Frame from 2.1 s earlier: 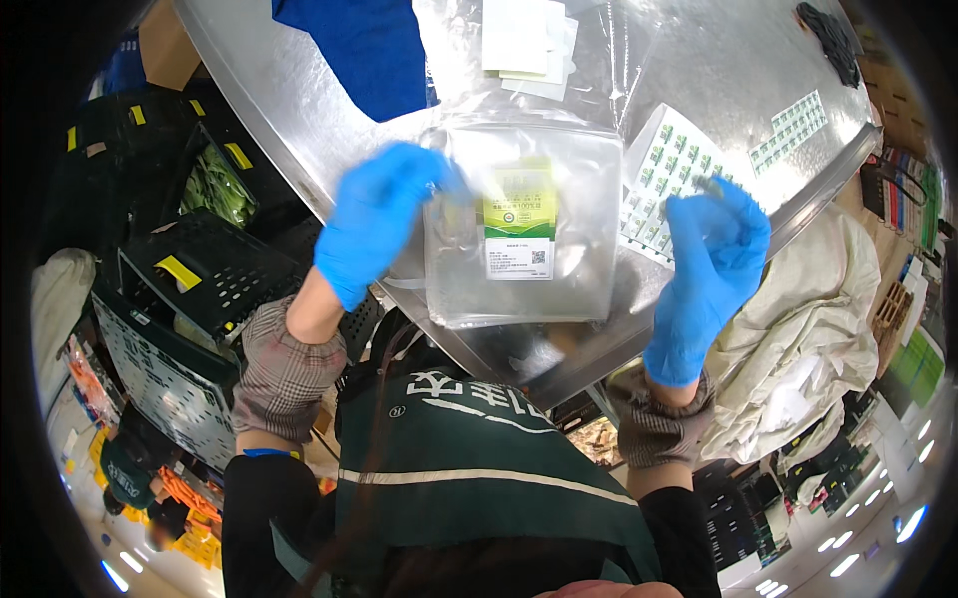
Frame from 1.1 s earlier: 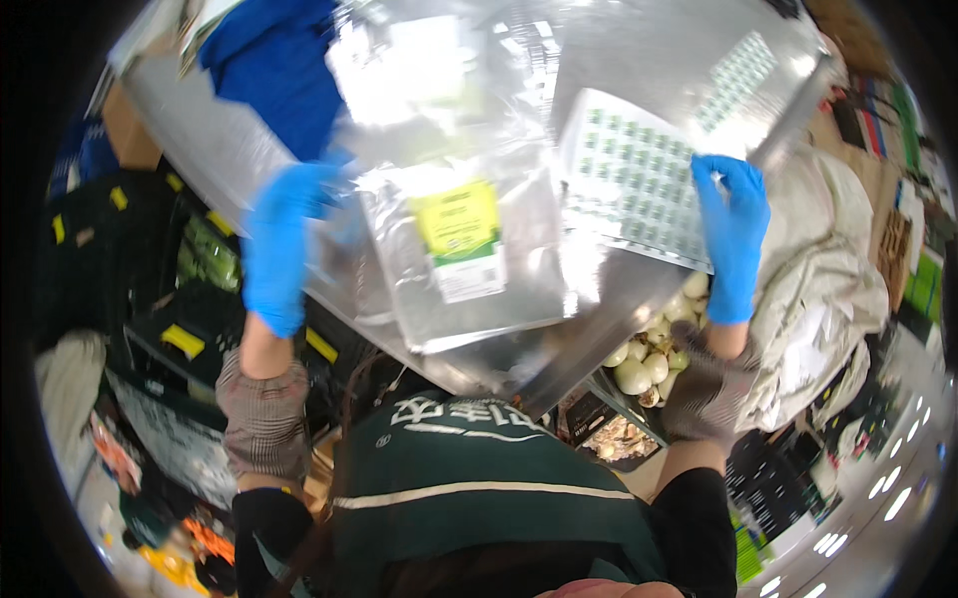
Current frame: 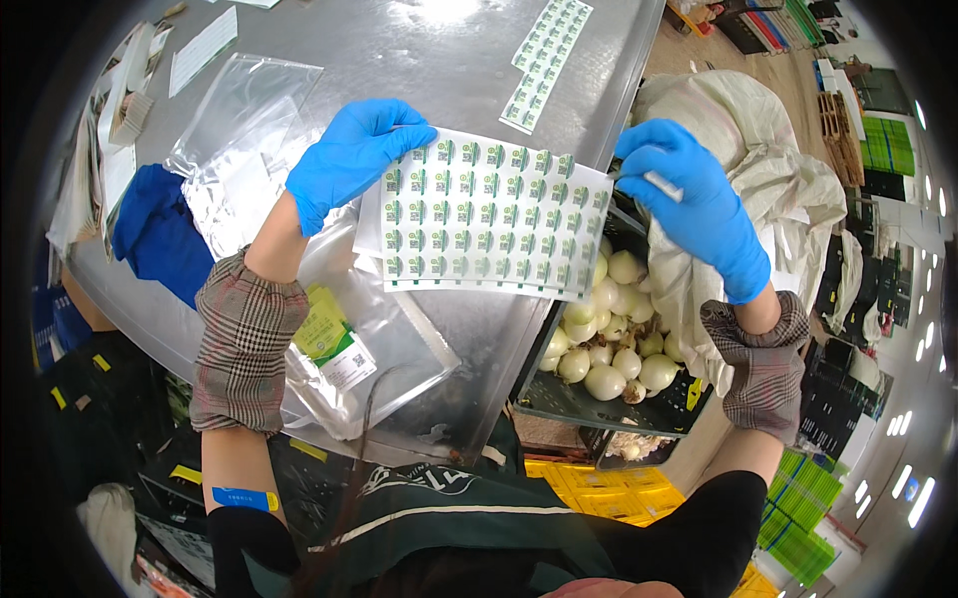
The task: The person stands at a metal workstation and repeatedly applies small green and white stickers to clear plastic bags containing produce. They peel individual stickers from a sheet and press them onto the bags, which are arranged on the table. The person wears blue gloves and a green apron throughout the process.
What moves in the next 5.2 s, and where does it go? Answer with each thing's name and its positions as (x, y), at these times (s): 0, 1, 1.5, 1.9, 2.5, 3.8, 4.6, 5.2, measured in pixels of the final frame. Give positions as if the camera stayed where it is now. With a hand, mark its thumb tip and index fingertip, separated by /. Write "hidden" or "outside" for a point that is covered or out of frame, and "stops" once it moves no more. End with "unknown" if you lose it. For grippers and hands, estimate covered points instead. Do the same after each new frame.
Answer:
large sheet of green and white stickers: (491, 214) (434, 215) (434, 215) (434, 215) (434, 215) (434, 215) (474, 217) (436, 208)
left hand: (427, 133)/(427, 143) (359, 158)/(367, 127) (330, 383)/(328, 374) (303, 361)/(305, 347) (236, 342)/(239, 323) (313, 372)/(312, 362) (437, 159)/(441, 154) (393, 135)/(414, 149)
right hand: (623, 180)/(620, 170) (512, 190)/(527, 110) (366, 314)/(329, 277) (449, 225)/(500, 154) (389, 282)/(396, 248) (368, 289)/(386, 289) (512, 168)/(512, 153) (426, 136)/(374, 97)

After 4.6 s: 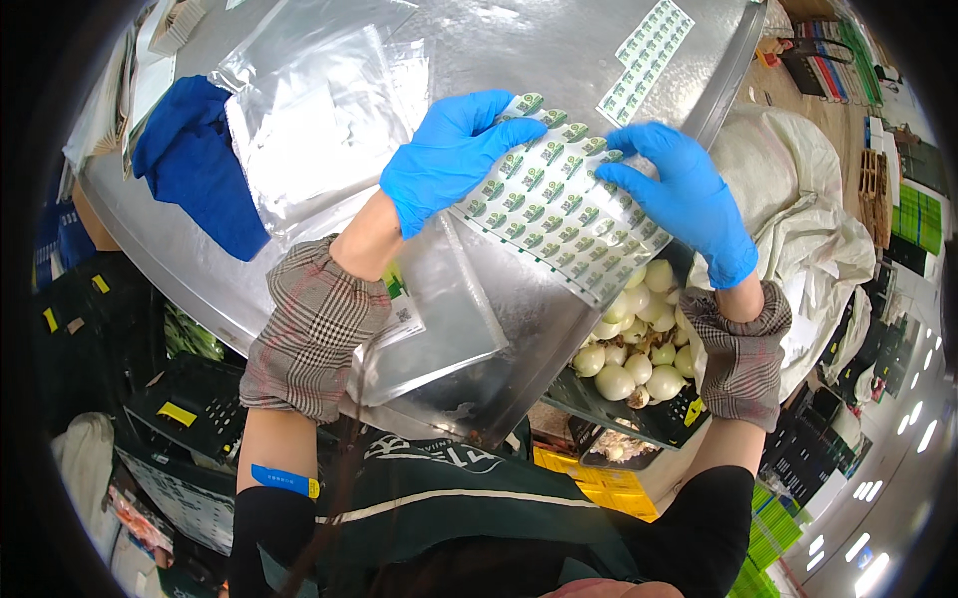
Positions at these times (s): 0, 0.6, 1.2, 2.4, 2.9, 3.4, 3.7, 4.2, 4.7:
large sheet of green and white stickers: (558, 202) (528, 184) (529, 168) (529, 168) (529, 168) (529, 168) (529, 168) (537, 169) (565, 181)
left hand: (536, 133)/(537, 127) (499, 95)/(509, 115) (394, 142)/(402, 125) (340, 333)/(341, 319) (349, 343)/(346, 330) (351, 347)/(349, 335) (280, 297)/(289, 291) (298, 305)/(306, 296) (509, 132)/(537, 99)
right hand: (611, 164)/(611, 147) (535, 106)/(498, 49) (469, 214)/(491, 120) (409, 274)/(394, 241) (418, 279)/(418, 246) (415, 281)/(415, 263) (450, 255)/(458, 244) (568, 162)/(570, 147) (669, 190)/(667, 154)

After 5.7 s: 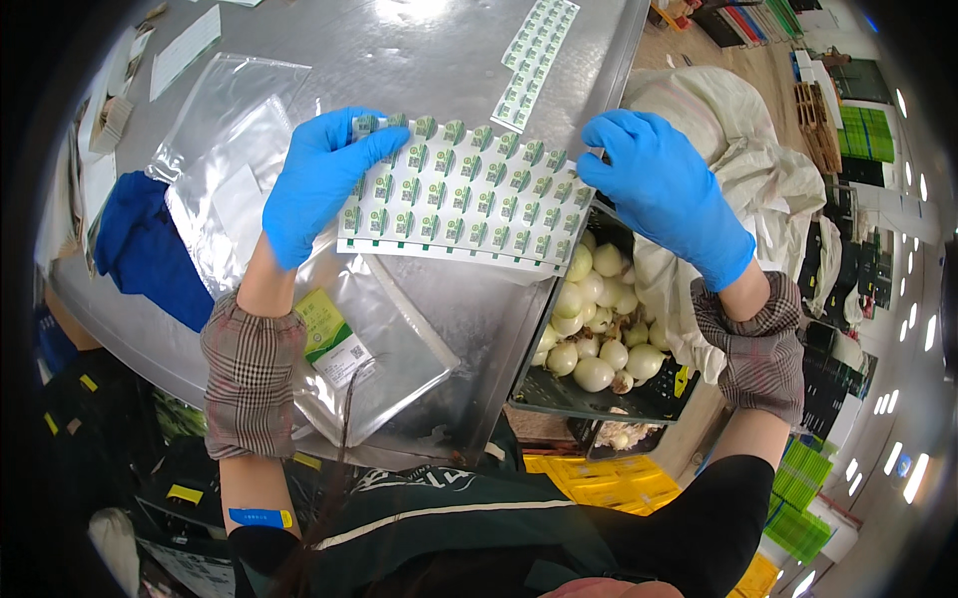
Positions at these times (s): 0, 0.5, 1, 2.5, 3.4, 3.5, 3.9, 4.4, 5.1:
large sheet of green and white stickers: (467, 194) (462, 196) (476, 166) (476, 166) (476, 166) (476, 166) (475, 183) (456, 197) (430, 190)
clear plastic bag with yellow-green label: hidden hidden hidden hidden (341, 349) (339, 347) (222, 198) hidden hidden
left hand: (397, 134)/(400, 134) (410, 136)/(411, 147) (293, 316)/(291, 295) (268, 368)/(267, 357) (313, 392)/(306, 380) (306, 393)/(300, 382) (263, 181)/(252, 138) (413, 143)/(416, 135) (398, 110)/(431, 118)
right hand: (598, 173)/(587, 156) (531, 158)/(484, 129) (400, 294)/(394, 220) (401, 257)/(416, 232) (362, 313)/(380, 308) (400, 269)/(409, 259) (515, 146)/(521, 134) (490, 156)/(503, 147) (439, 145)/(387, 103)

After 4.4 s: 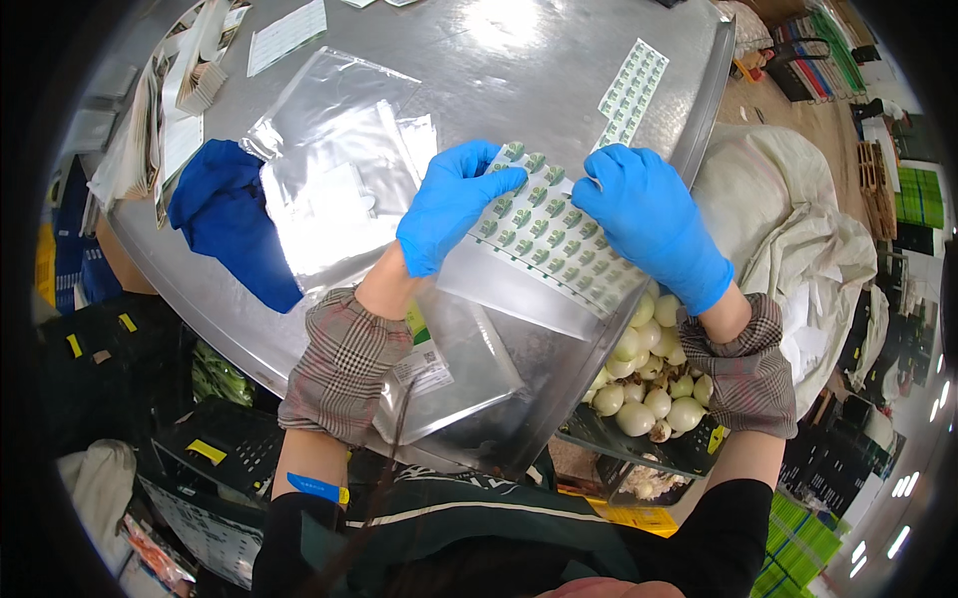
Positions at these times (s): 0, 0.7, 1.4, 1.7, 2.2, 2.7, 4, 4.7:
large sheet of green and white stickers: (551, 232) (534, 222) (475, 242) (475, 242) (475, 242) (475, 242) (475, 242) (580, 248)
left hand: (518, 174)/(520, 166) (507, 140)/(535, 153) (386, 382)/(387, 371) (382, 379)/(383, 361) (387, 385)/(384, 372) (380, 387)/(382, 374) (347, 358)/(351, 351) (510, 150)/(512, 150)
right hand: (587, 199)/(600, 194) (546, 182)/(509, 137) (447, 313)/(434, 264) (509, 273)/(547, 212) (438, 315)/(427, 281) (440, 323)/(443, 295) (562, 230)/(564, 225) (680, 249)/(688, 210)

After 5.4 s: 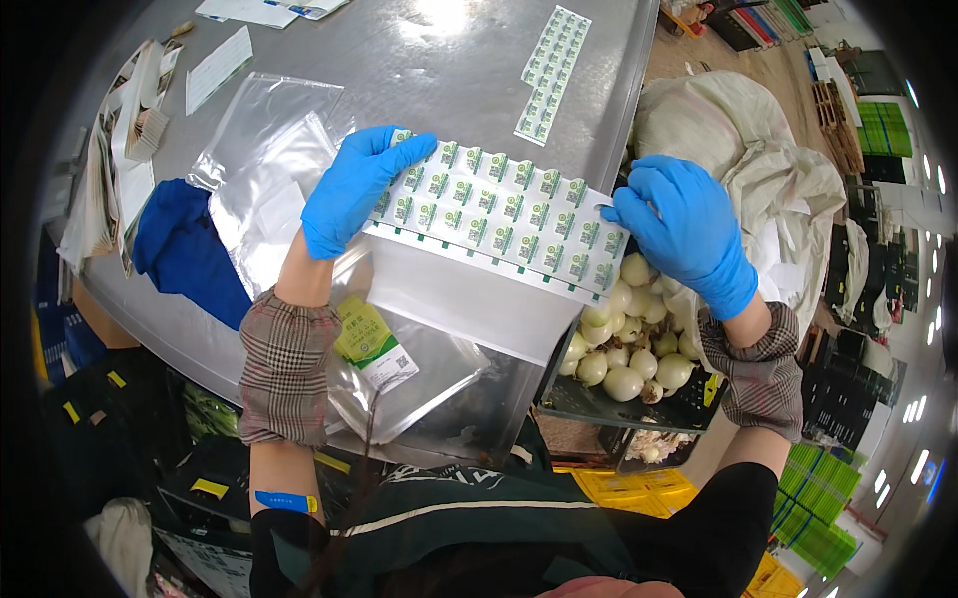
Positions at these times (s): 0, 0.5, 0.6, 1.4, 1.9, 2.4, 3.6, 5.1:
large sheet of green and white stickers: (491, 232) (478, 217) (472, 216) (444, 231) (444, 231) (444, 231) (444, 231) (498, 234)
clear plastic bag with yellow-green label: (386, 351) (386, 351) (386, 351) (386, 351) (368, 342) hidden hidden hidden
left hand: (430, 137)/(424, 162) (431, 137)/(435, 152) (429, 137)/(434, 151) (326, 279)/(329, 250) (318, 376)/(323, 369) (338, 380)/(330, 363) (295, 366)/(301, 361) (460, 152)/(467, 165)
right hand: (619, 210)/(622, 203) (554, 173)/(514, 118) (550, 176)/(506, 125) (436, 288)/(445, 214) (420, 275)/(416, 215) (412, 299)/(401, 250) (413, 276)/(425, 283) (537, 178)/(534, 163)

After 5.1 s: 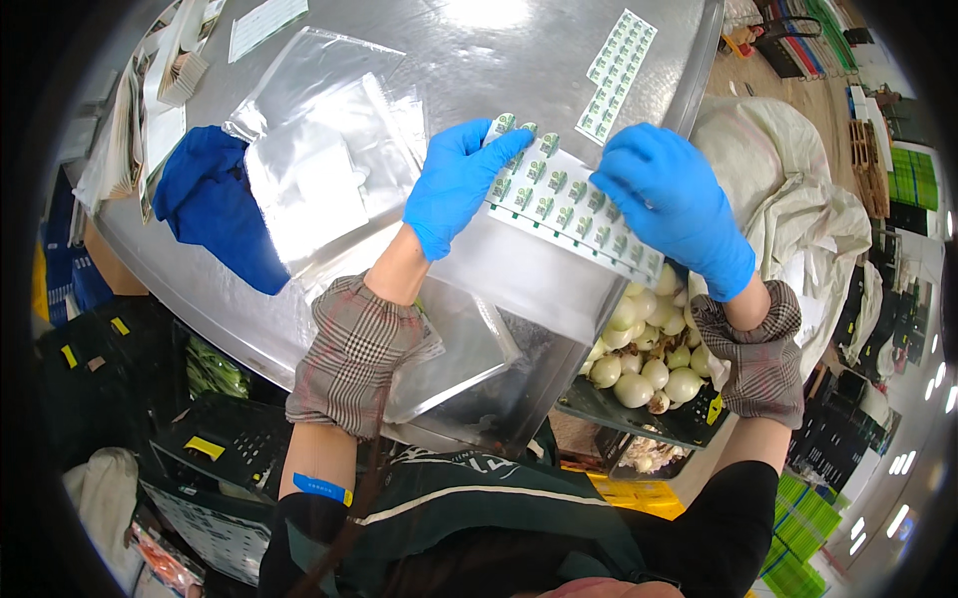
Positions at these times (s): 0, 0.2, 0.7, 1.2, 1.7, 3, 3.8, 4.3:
large sheet of green and white stickers: (554, 227) (546, 222) (532, 197) (505, 199) (505, 199) (505, 199) (531, 191) (575, 229)
left hand: (525, 138)/(528, 152) (515, 124)/(527, 148) (481, 94)/(498, 90) (374, 369)/(376, 352) (337, 356)/(334, 339) (313, 334)/(315, 323) (268, 218)/(255, 189) (478, 155)/(483, 135)
right hand: (601, 177)/(600, 162) (547, 138)/(530, 86) (551, 131)/(555, 73) (434, 300)/(405, 260) (439, 297)/(435, 255) (462, 284)/(466, 289) (616, 184)/(619, 163) (684, 231)/(682, 215)

